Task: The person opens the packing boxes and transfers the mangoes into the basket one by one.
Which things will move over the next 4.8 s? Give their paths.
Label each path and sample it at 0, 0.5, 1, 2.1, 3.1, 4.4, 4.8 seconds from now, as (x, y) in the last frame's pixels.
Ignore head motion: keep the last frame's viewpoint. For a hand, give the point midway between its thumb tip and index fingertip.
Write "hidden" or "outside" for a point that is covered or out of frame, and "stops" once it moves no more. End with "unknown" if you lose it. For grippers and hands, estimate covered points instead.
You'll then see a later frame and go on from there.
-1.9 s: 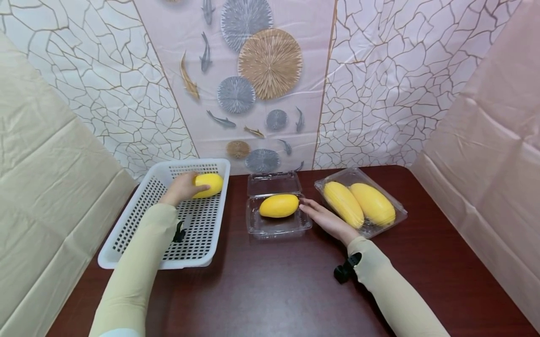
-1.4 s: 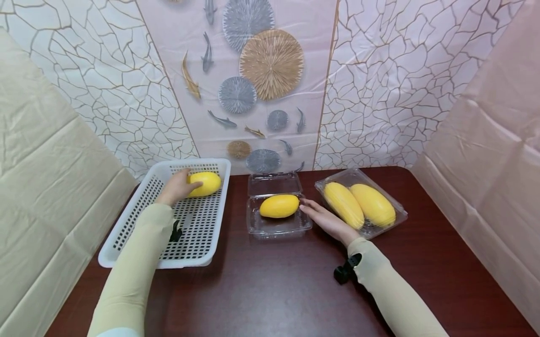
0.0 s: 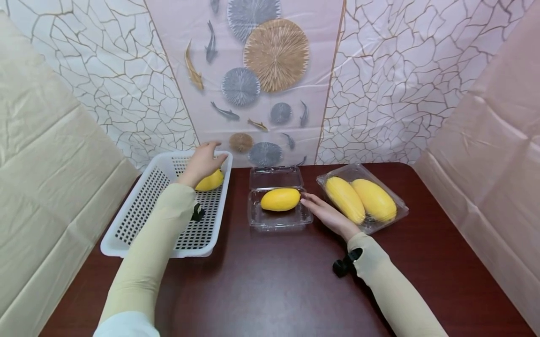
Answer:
small yellow mango: (280, 199) (280, 199) (280, 199) (283, 202) (284, 213) (283, 209) (283, 198)
left hand: (230, 148) (268, 152) (288, 174) (293, 199) (294, 211) (293, 209) (293, 199)

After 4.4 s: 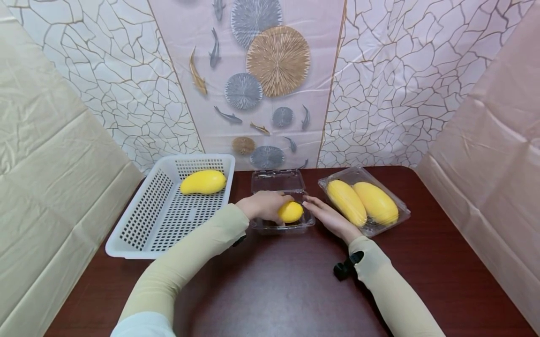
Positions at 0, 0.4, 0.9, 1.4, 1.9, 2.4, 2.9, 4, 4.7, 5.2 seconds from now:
small yellow mango: (285, 212) (285, 200) (277, 188) (244, 167) (200, 170) (185, 175) (188, 186) (187, 203) (178, 202) (175, 203)
left hand: (295, 211) (294, 201) (286, 188) (254, 168) (210, 172) (195, 178) (197, 187) (196, 204) (190, 201) (185, 200)

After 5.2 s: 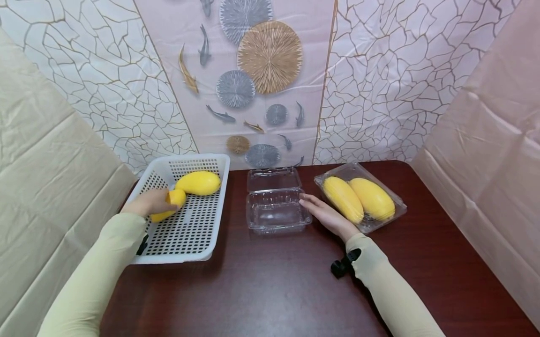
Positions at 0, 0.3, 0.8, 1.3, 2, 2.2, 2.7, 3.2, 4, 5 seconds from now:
small clear plastic clamshell box: (277, 203) (277, 203) (277, 203) (277, 203) (277, 203) (277, 203) (276, 203) (265, 206) (251, 205) (251, 200)
left hand: (179, 202) (179, 200) (186, 181) (217, 167) (261, 200) (269, 213) (272, 230) (265, 234) (261, 227) (271, 201)
right hand: (306, 197) (306, 197) (305, 197) (305, 198) (304, 198) (305, 197) (304, 197) (294, 201) (282, 198) (299, 185)

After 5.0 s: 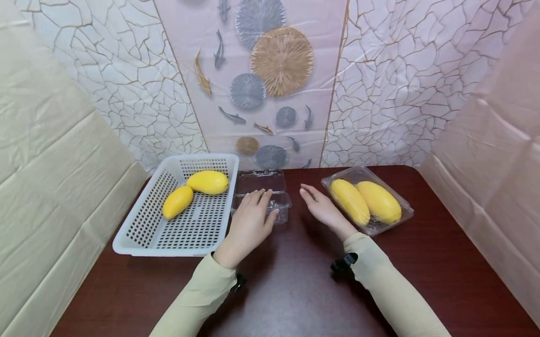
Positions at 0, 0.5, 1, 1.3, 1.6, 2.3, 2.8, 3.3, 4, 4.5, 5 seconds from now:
large clear clamshell box of two mangoes: (367, 200) (367, 200) (367, 200) (367, 201) (366, 201) (360, 203) (356, 201) stops
left hand: (279, 200) (304, 193) (318, 191) (333, 190) (338, 184) (335, 195) (336, 205) (338, 215) (328, 206) (324, 209) (325, 213)
right hand: (306, 186) (343, 175) (364, 186) (362, 191) (355, 196) (351, 205) (363, 207) (369, 200) stops

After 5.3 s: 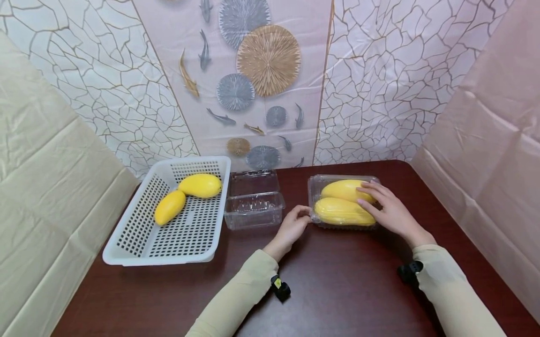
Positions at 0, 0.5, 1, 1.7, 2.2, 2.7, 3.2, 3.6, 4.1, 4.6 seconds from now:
right hand: (361, 197) (360, 197) (358, 200) (342, 209) (339, 211) (345, 211) (334, 210) (338, 211) (347, 204) (350, 206)

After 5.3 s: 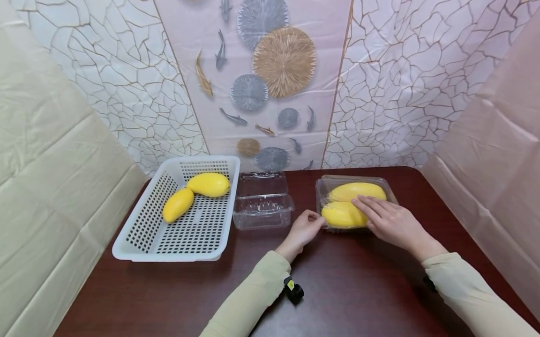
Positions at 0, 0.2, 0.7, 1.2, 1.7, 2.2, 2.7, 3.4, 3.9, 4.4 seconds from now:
right hand: (364, 208) (372, 207) (386, 207) (384, 204) (393, 199) (391, 171) (392, 152) (379, 165) (377, 173) (377, 177)

